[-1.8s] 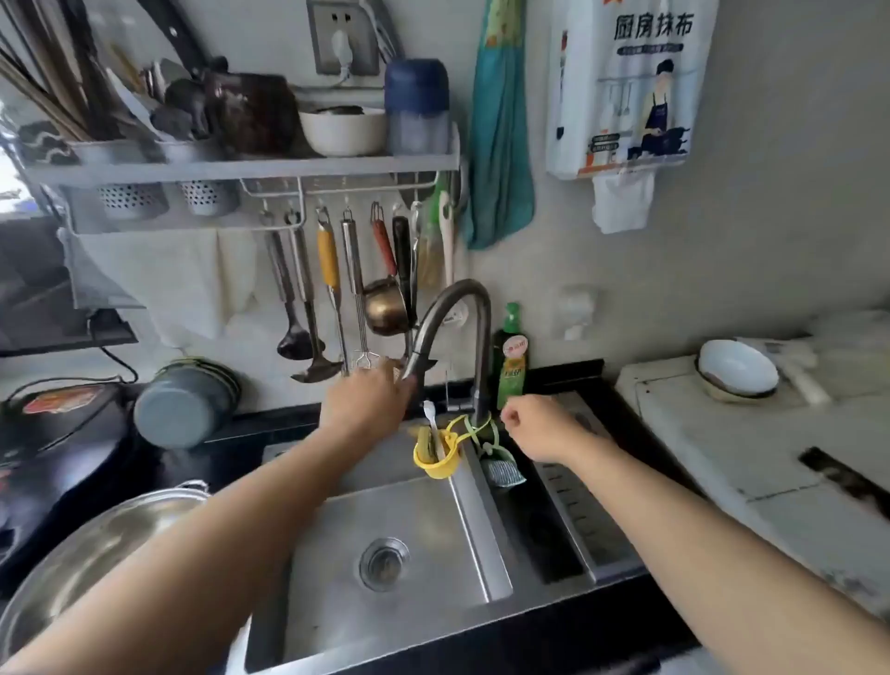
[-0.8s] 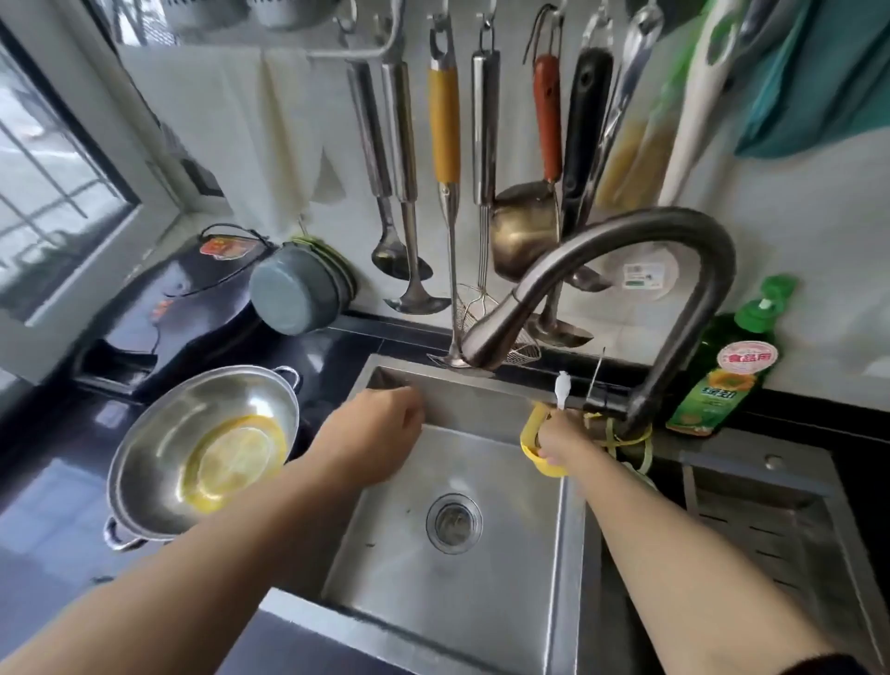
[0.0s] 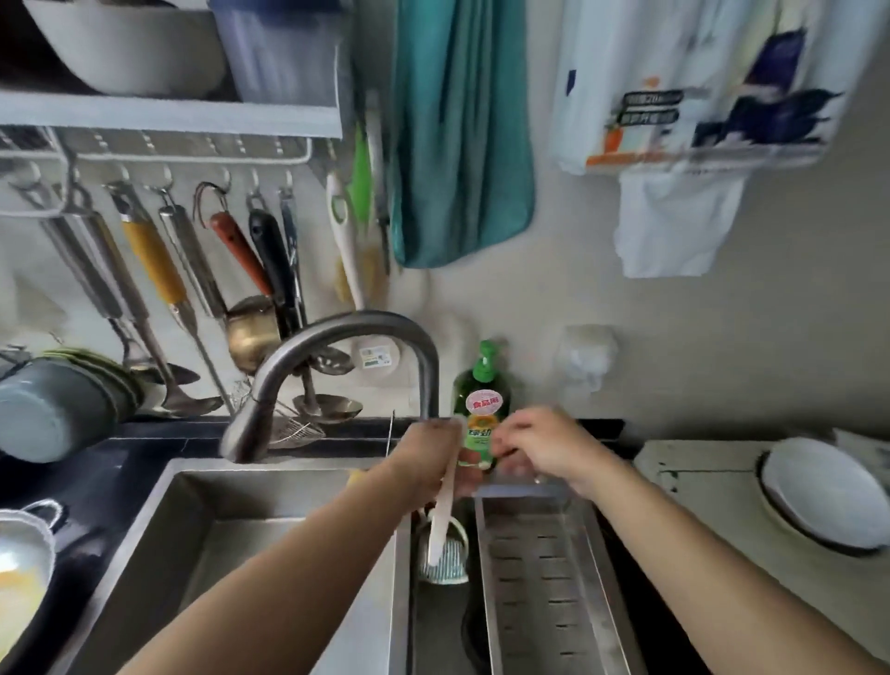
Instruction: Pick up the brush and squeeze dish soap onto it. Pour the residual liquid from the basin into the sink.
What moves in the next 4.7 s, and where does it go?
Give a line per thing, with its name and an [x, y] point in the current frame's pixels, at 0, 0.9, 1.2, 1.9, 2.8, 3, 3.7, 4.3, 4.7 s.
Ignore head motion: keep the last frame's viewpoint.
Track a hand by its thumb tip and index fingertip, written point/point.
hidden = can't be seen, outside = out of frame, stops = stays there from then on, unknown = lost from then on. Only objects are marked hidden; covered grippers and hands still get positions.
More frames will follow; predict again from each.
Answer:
small white cleaning brush: [448, 487] [480, 430] [474, 430] [273, 609] [251, 567] [241, 576] [309, 640] outside outside
two-handled stainless steel basin: [17, 582] [17, 582] [17, 582] [17, 582] [17, 582] [17, 582] [17, 582] outside outside
left hand: [461, 424]/[473, 443] [482, 405]/[499, 396] [479, 405]/[496, 395] [288, 577]/[294, 561] [245, 535]/[260, 517] [237, 551]/[251, 527] outside/[173, 669] outside outside
right hand: [501, 438]/[492, 445] [478, 342]/[473, 343] [474, 342]/[471, 344] [397, 459]/[408, 438] [378, 470]/[386, 463] [389, 443]/[392, 453] outside outside outside

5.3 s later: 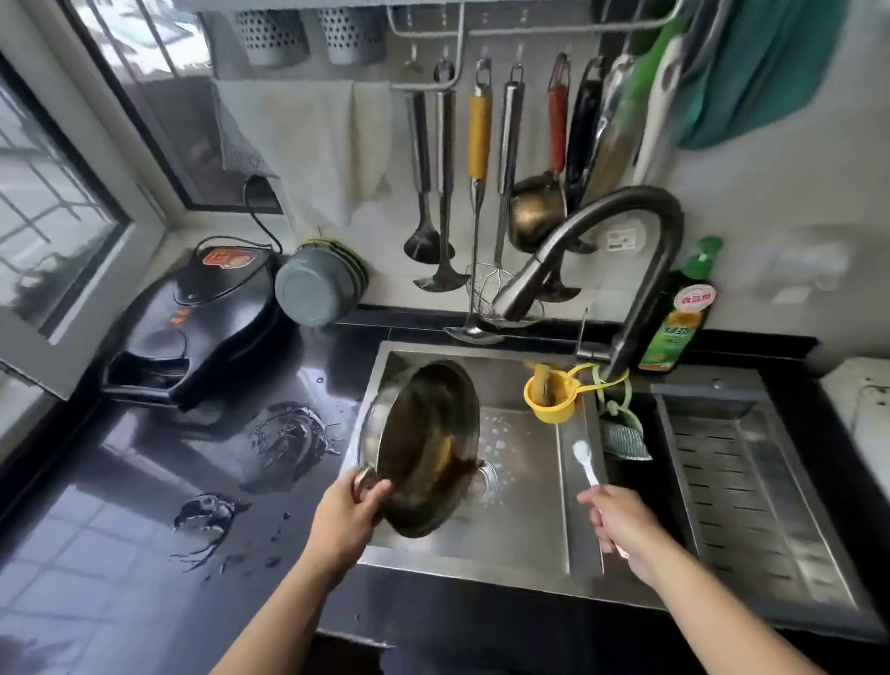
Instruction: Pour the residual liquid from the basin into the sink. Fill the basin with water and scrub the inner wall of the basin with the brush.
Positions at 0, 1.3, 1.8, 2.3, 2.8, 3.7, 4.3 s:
small white cleaning brush: [597, 488] [593, 509] [446, 497] [529, 419] [558, 350] [575, 341] [529, 445]
two-handled stainless steel basin: [420, 447] [441, 453] [345, 482] [402, 456] [458, 436] [454, 464] [385, 456]
left hand: [388, 483]/[379, 493] [406, 475]/[401, 481] [300, 573]/[295, 565] [349, 517]/[347, 512] [430, 487]/[426, 485] [409, 507]/[403, 507] [318, 447]/[301, 451]
right hand: [596, 499]/[579, 505] [594, 521]/[584, 535] [456, 497]/[436, 485] [545, 434]/[542, 441] [580, 356]/[572, 339] [596, 343]/[586, 329] [549, 453]/[546, 456]

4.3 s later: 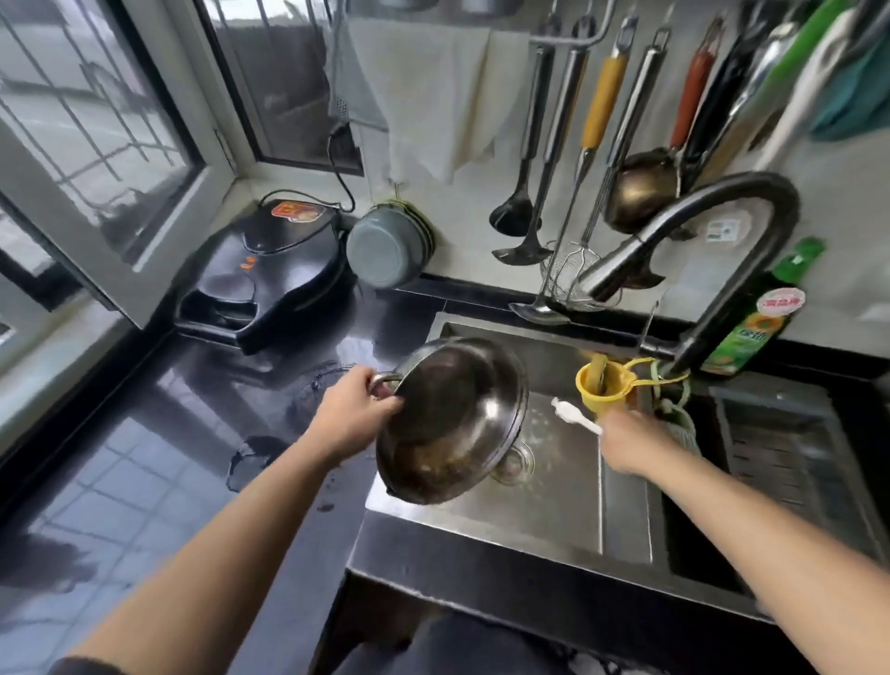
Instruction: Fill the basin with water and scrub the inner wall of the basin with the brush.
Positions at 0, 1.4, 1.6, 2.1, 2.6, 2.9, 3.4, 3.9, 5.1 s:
small white cleaning brush: [594, 427] [458, 516] [454, 535] [448, 537] [455, 534] [467, 511] [475, 522] [498, 483] [551, 489]
two-handled stainless steel basin: [451, 419] [398, 481] [389, 479] [400, 460] [409, 456] [411, 451] [415, 440] [439, 386] [471, 464]
left hand: [394, 400]/[379, 401] [358, 554]/[366, 530] [354, 556]/[360, 527] [352, 541]/[356, 503] [357, 531]/[362, 499] [358, 523]/[362, 495] [361, 510]/[365, 489] [400, 455]/[397, 434] [417, 518]/[430, 492]
right hand: [614, 437]/[610, 440] [475, 519]/[472, 526] [472, 523]/[470, 546] [460, 532]/[454, 534] [463, 533]/[453, 527] [491, 527]/[483, 522] [492, 524]/[481, 520] [511, 485]/[495, 482] [570, 481]/[563, 484]

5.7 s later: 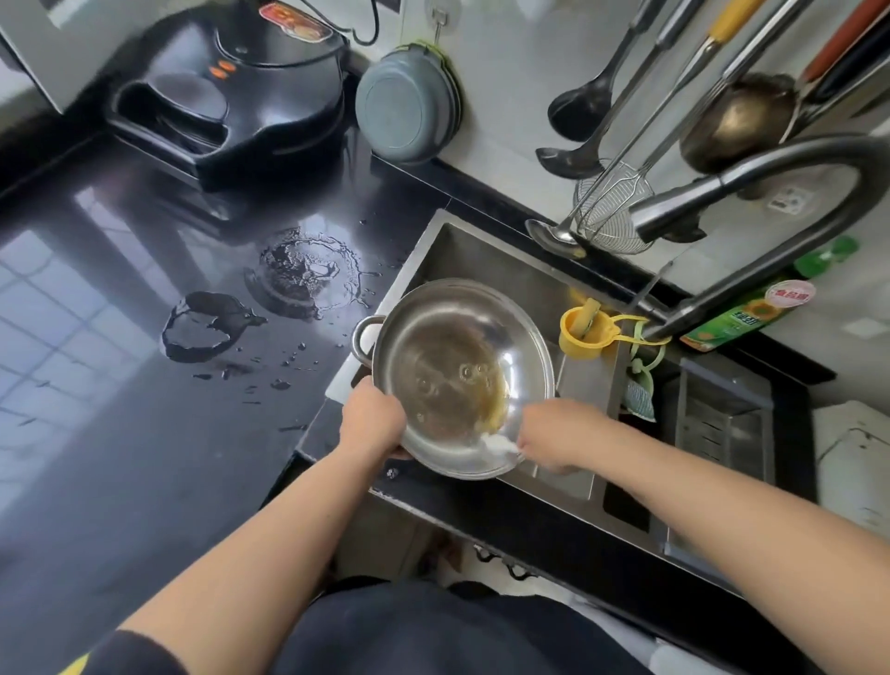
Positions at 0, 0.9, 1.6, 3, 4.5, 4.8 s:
small white cleaning brush: [517, 450] [526, 457] [571, 398] [491, 421] [502, 404] [504, 386]
two-handled stainless steel basin: [463, 379] [471, 382] [511, 331] [424, 315] [449, 334] [429, 362]
left hand: [393, 399]/[404, 392] [395, 398]/[407, 388] [476, 328]/[469, 274] [363, 347]/[367, 313] [375, 361]/[383, 328] [366, 384]/[365, 352]
right hand: [541, 445]/[532, 443] [548, 453]/[544, 455] [589, 405]/[572, 398] [505, 428]/[485, 421] [527, 414]/[514, 404] [536, 399]/[520, 390]

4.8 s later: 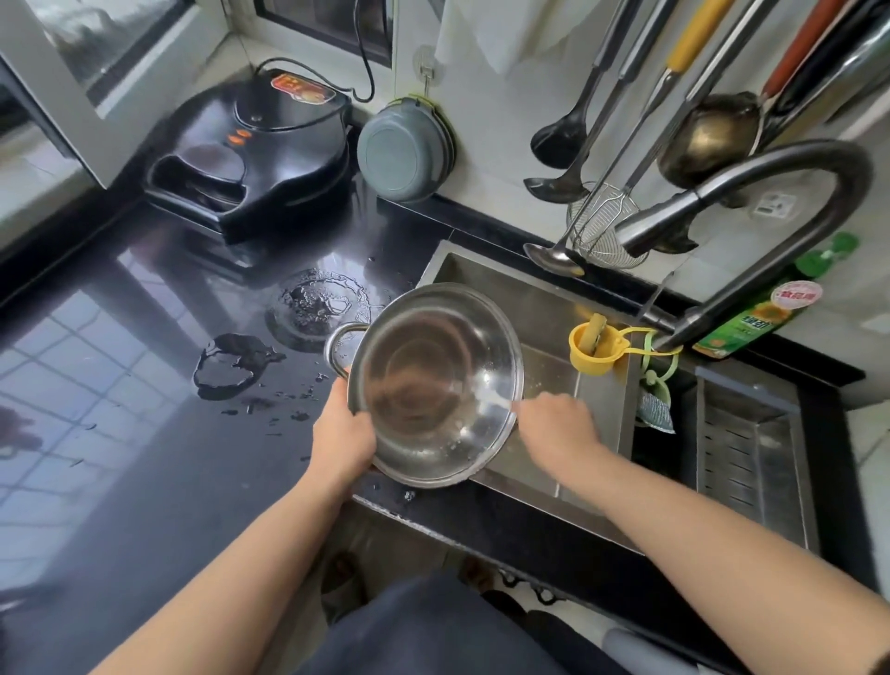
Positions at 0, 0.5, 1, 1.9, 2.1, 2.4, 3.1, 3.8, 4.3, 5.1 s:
small white cleaning brush: [510, 405] [448, 461] [472, 476] [538, 375] [490, 478] [541, 439] [477, 502] [552, 470] [567, 441] [554, 478]
two-handled stainless steel basin: [435, 385] [437, 377] [460, 385] [469, 387] [468, 387] [469, 389] [469, 390] [469, 391] [475, 392] [481, 394]
left hand: [376, 410]/[374, 380] [416, 432]/[388, 390] [392, 418]/[379, 360] [398, 416]/[396, 346] [393, 419]/[391, 350] [394, 427]/[390, 356] [392, 435]/[384, 365] [394, 439]/[387, 365] [404, 433]/[398, 359] [408, 430]/[404, 360]
right hand: [542, 415]/[527, 407] [463, 461]/[454, 465] [494, 478]/[486, 476] [570, 391]/[556, 375] [510, 486]/[506, 487] [572, 453]/[555, 447] [494, 506]/[475, 500] [572, 485]/[554, 462] [603, 462]/[571, 428] [571, 501]/[556, 464]

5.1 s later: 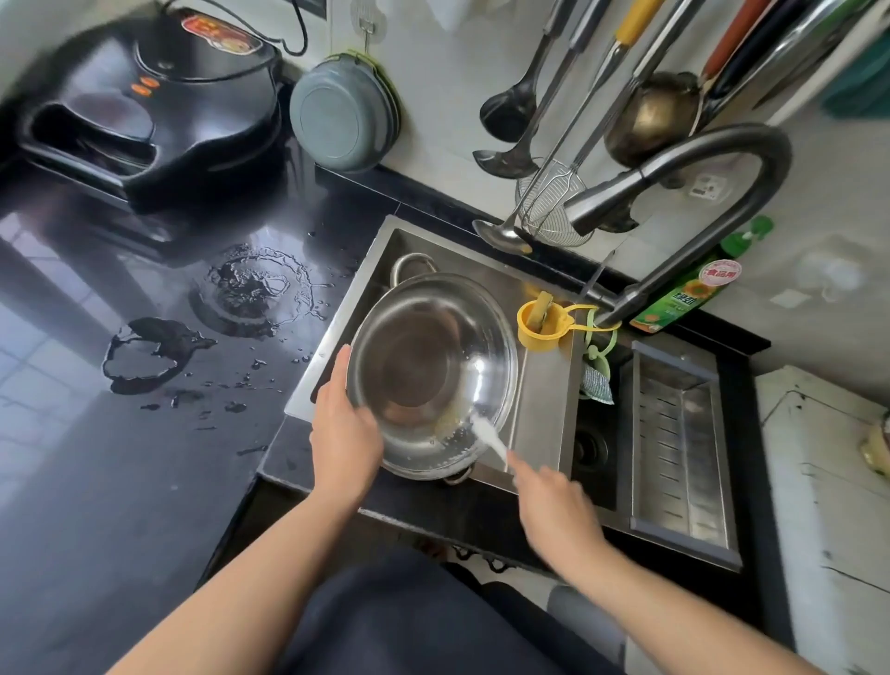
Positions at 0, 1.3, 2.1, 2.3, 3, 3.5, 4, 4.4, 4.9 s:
small white cleaning brush: [505, 455] [497, 472] [502, 412] [484, 438] [467, 485] [399, 493] [488, 439] [518, 411] [497, 450]
two-handled stainless steel basin: [432, 376] [438, 378] [436, 389] [417, 403] [416, 426] [441, 412] [437, 405] [447, 405] [432, 371]
left hand: [357, 417]/[349, 343] [362, 414]/[356, 340] [362, 407]/[362, 338] [347, 369]/[369, 332] [325, 456]/[332, 464] [342, 426]/[356, 429] [339, 407]/[348, 409] [351, 403]/[360, 376] [351, 353]/[362, 318]
right hand: [522, 476]/[507, 441] [517, 488]/[501, 460] [528, 423]/[516, 420] [511, 439]/[490, 434] [496, 487]/[482, 480] [421, 509]/[413, 504] [514, 457]/[502, 448] [553, 430]/[538, 419] [523, 463]/[502, 447]

